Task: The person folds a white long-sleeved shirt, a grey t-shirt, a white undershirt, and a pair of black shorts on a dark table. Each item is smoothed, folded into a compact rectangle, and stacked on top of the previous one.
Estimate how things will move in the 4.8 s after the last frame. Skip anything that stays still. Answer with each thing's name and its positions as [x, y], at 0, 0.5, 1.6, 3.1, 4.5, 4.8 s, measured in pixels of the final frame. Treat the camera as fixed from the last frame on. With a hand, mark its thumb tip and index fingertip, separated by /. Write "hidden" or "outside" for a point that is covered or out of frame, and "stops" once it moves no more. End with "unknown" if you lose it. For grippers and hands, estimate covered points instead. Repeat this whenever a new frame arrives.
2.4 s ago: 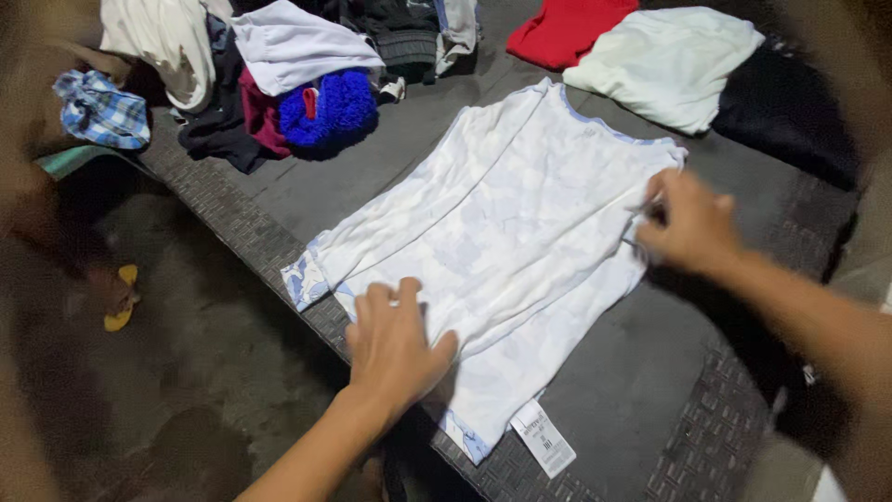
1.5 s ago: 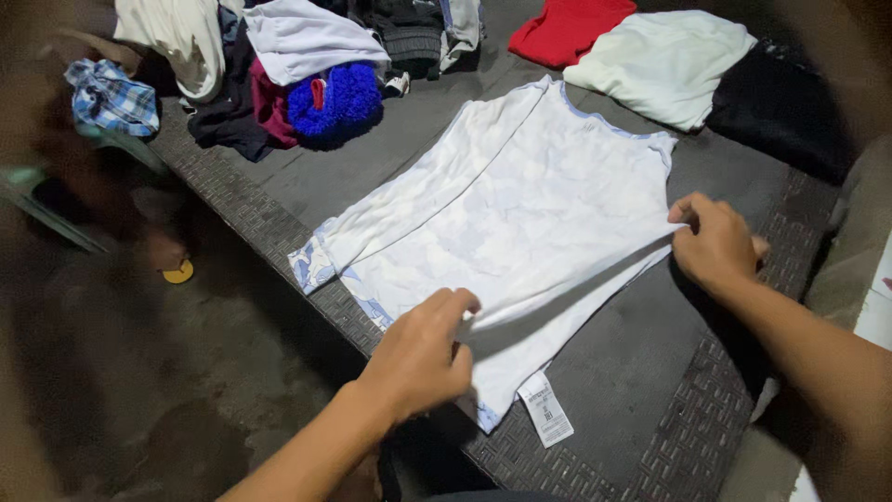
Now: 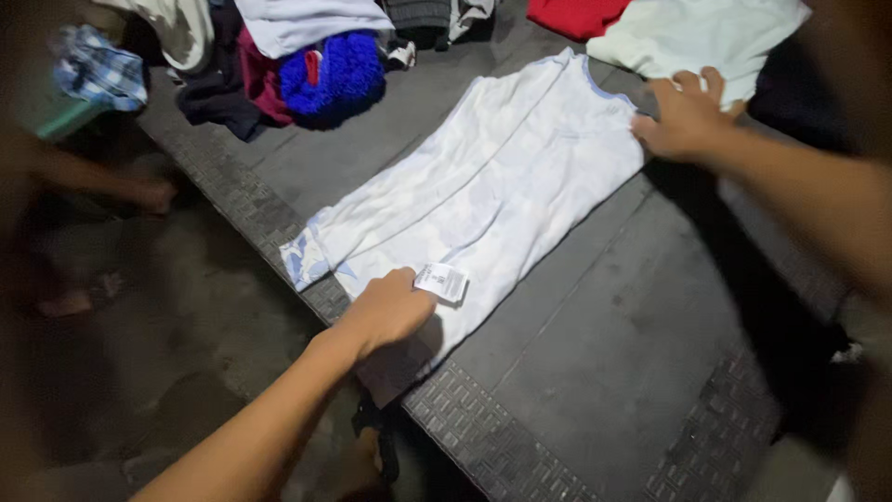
white sleeveless top with pale blue pattern: [481, 212] [475, 204] [390, 215] [389, 204] [409, 210] [366, 199]
left hand: [426, 299]/[412, 292] [419, 300]/[389, 264] [291, 254]/[285, 213] [301, 249]/[319, 241] [368, 181]/[356, 127] [311, 291]/[348, 216]
right hand: [634, 130]/[641, 101] [563, 192]/[563, 159] [348, 345]/[374, 316] [356, 363]/[377, 325] [464, 251]/[519, 231] [373, 302]/[385, 253]

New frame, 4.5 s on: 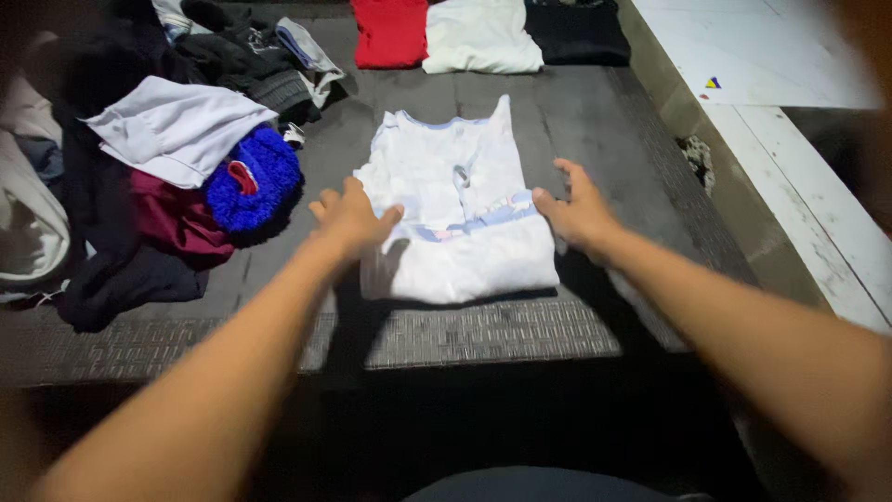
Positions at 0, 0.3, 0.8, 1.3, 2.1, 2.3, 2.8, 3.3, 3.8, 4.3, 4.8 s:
white sleeveless top with pale blue pattern: [457, 209] [448, 204] [449, 208] [440, 213] [446, 171] [438, 155] [440, 154] [447, 171] [445, 168] [449, 171] [443, 166]
left hand: [401, 215]/[351, 184] [449, 318]/[427, 239] [404, 263]/[394, 227] [380, 311]/[394, 269] [362, 129]/[354, 106] [364, 98]/[345, 78] [406, 183]/[402, 149] [449, 174]/[457, 202] [416, 159]/[426, 200] [448, 170]/[412, 209] [398, 154]/[408, 163]
right hand: [534, 195]/[552, 161] [513, 274]/[509, 220] [508, 318]/[487, 252] [523, 298]/[490, 255] [505, 119]/[501, 105] [488, 84]/[492, 74] [465, 159]/[449, 139] [471, 146]/[473, 129] [486, 152]/[478, 153] [496, 162]/[487, 166] [507, 163]/[484, 180]

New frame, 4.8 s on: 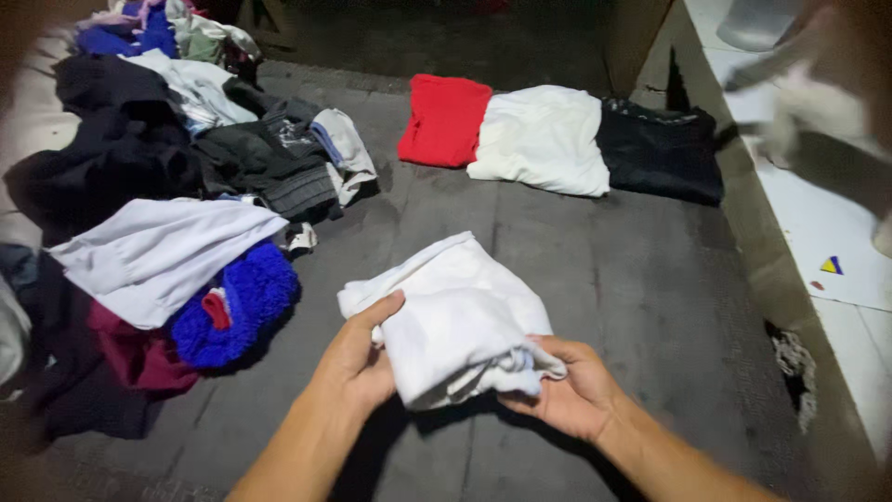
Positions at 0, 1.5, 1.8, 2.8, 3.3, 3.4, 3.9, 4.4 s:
white sleeveless top with pale blue pattern: [453, 323] [427, 20] [454, 90] [435, 103] stops
grey baby bodysuit with blue trim: [344, 151] [344, 151] [344, 151] [355, 141] [476, 277] [511, 291] [538, 222] [504, 330]
left hand: [400, 301]/[416, 299] [320, 190]/[341, 199] [307, 211]/[329, 213] [285, 186]/[308, 195] [405, 210]/[387, 239] [467, 258]/[475, 253] [382, 205]/[379, 175] [352, 394]/[363, 365]
right hand: [534, 336]/[503, 341] outside [468, 125]/[457, 122] [366, 146]/[367, 154] [559, 155]/[518, 157] [584, 173]/[544, 160] [790, 194]/[760, 160] [730, 399]/[718, 384]

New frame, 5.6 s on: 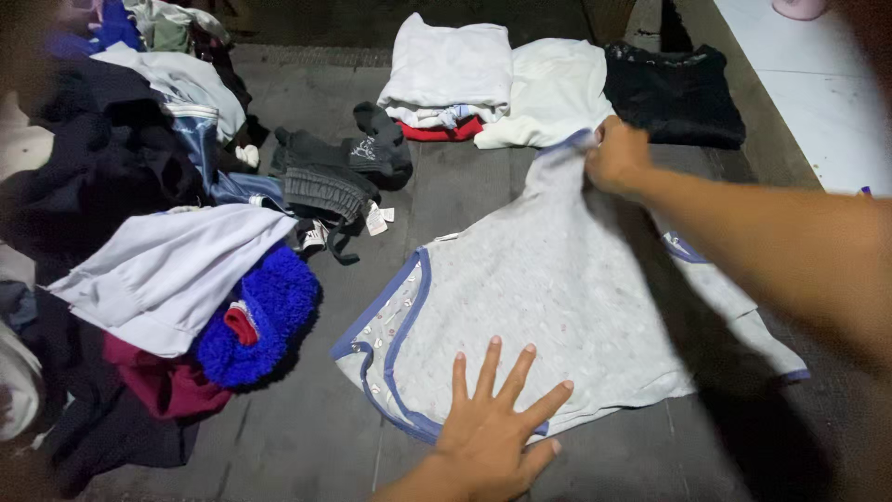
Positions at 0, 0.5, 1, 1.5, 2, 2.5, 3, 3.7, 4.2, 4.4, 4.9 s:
grey baby bodysuit with blue trim: [544, 300] [559, 316] [517, 324] [472, 350] [462, 364] [516, 417] [416, 347] [559, 339] [508, 367] [500, 378] [526, 363]
left hand: [558, 451]/[568, 384] [423, 341]/[396, 283] [412, 341]/[402, 324] [383, 364]/[377, 353] [448, 289]/[455, 301] [527, 279]/[522, 311] [388, 105]/[387, 113] [513, 342]/[464, 270] [478, 380]/[463, 326] [456, 426]/[442, 339] [475, 378]/[467, 385]
right hand: [590, 154]/[603, 135] [469, 342]/[481, 292] [365, 436]/[414, 350] [373, 438]/[368, 399] [454, 401]/[415, 393] [517, 388]/[517, 352] [434, 366]/[428, 325] [605, 460]/[669, 458] [605, 486]/[704, 496] outside [442, 447]/[473, 383]

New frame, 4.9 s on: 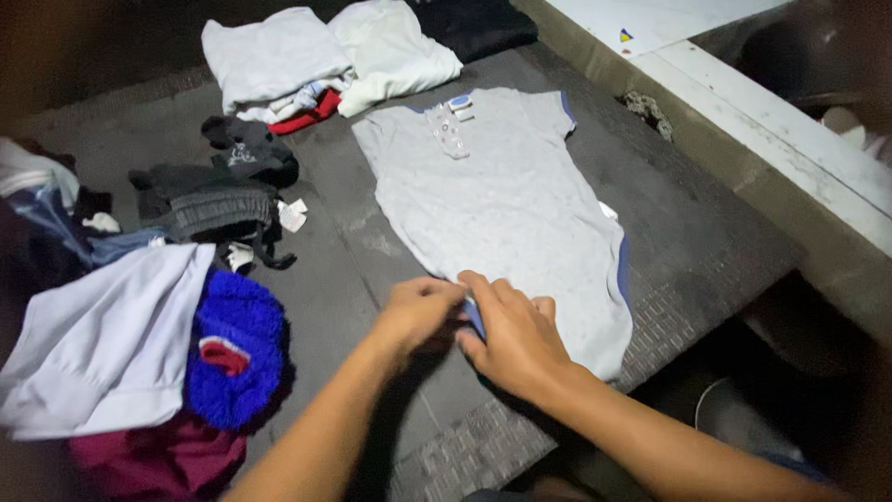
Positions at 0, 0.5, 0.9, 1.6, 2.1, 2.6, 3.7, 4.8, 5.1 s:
grey baby bodysuit with blue trim: [495, 223] [471, 211] [465, 206] [503, 212] [504, 224] [514, 227] [514, 214] [515, 225] [541, 222]
left hand: [457, 287]/[453, 300] [374, 183]/[330, 188] [351, 170]/[337, 145] [455, 169]/[428, 150] [465, 258]/[450, 228] [532, 322]/[497, 260] [619, 297]/[600, 286] [666, 331]/[600, 316] [648, 463]/[596, 337]
right hand: [468, 339]/[461, 279] [471, 266]/[468, 265] [462, 307]/[450, 268] [493, 304]/[500, 270] [474, 347]/[494, 281] [556, 349]/[577, 292] [544, 120]/[549, 121] [506, 187]/[482, 153] [676, 365]/[601, 323]

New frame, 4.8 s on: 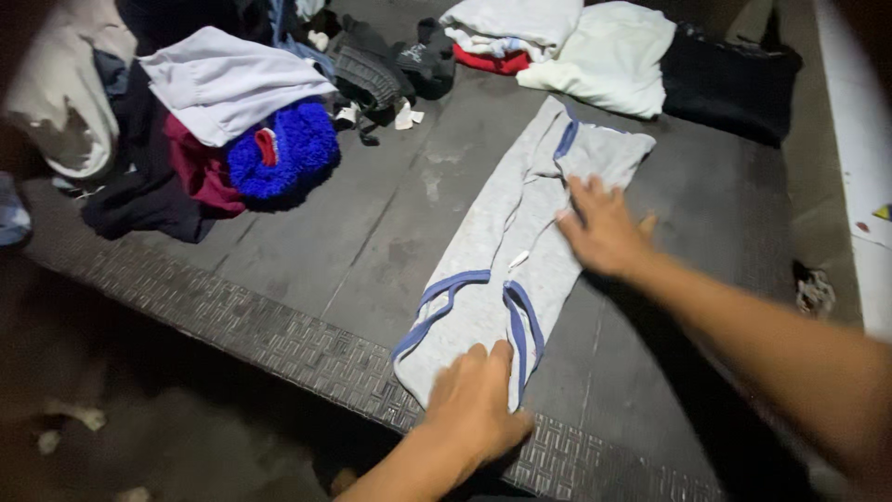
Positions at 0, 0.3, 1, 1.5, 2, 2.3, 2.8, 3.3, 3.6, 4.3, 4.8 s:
grey baby bodysuit with blue trim: [523, 244] [527, 250] [487, 266] [493, 255] [551, 188] [557, 196] [566, 191] [579, 167] [572, 148] [549, 26] outside
left hand: [527, 423]/[501, 361] [404, 468]/[474, 363] [392, 369]/[419, 357] [445, 303]/[451, 304] [527, 109]/[516, 101] [508, 200]/[481, 187] [518, 174]/[510, 171] [537, 187]/[526, 200] [565, 81]/[560, 99] [419, 76]/[421, 91] [406, 88]/[415, 104]
right hand: [559, 220]/[575, 182] [509, 455]/[497, 367] [481, 407]/[479, 387] [470, 383]/[476, 335] [588, 151]/[586, 151] [608, 152]/[634, 134] [612, 163]/[651, 134] [530, 190]/[567, 157] [565, 152]/[561, 137] [571, 28]/[571, 12] [579, 17]/[564, 14]

